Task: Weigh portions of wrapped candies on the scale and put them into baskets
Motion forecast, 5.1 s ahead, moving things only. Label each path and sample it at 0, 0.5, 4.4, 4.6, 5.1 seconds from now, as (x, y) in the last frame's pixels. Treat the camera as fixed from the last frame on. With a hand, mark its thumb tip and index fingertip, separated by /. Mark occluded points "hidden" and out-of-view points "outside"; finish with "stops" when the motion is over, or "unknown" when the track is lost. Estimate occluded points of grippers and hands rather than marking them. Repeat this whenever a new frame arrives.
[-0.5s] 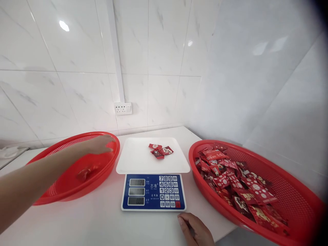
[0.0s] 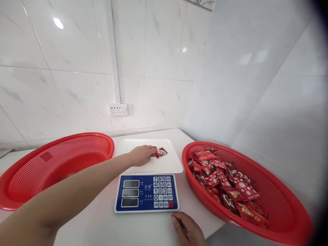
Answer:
small bunch of red wrapped candies: (153, 153) (70, 177) hidden hidden hidden
red candy packet with white dots: hidden hidden (178, 190) (158, 197) (154, 188)
right hand: (173, 217)/(170, 219) (173, 217)/(169, 219) (169, 165)/(185, 171) (151, 171)/(165, 184) (154, 179)/(157, 193)

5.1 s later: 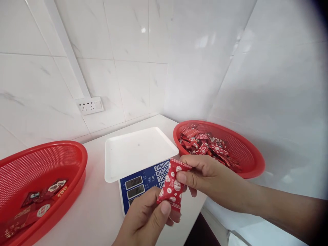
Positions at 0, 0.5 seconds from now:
red candy packet with white dots: (173, 183) (165, 186)
left hand: (167, 198)/(180, 209) (160, 190)/(154, 181)
right hand: (172, 174)/(177, 187) (177, 173)/(162, 175)

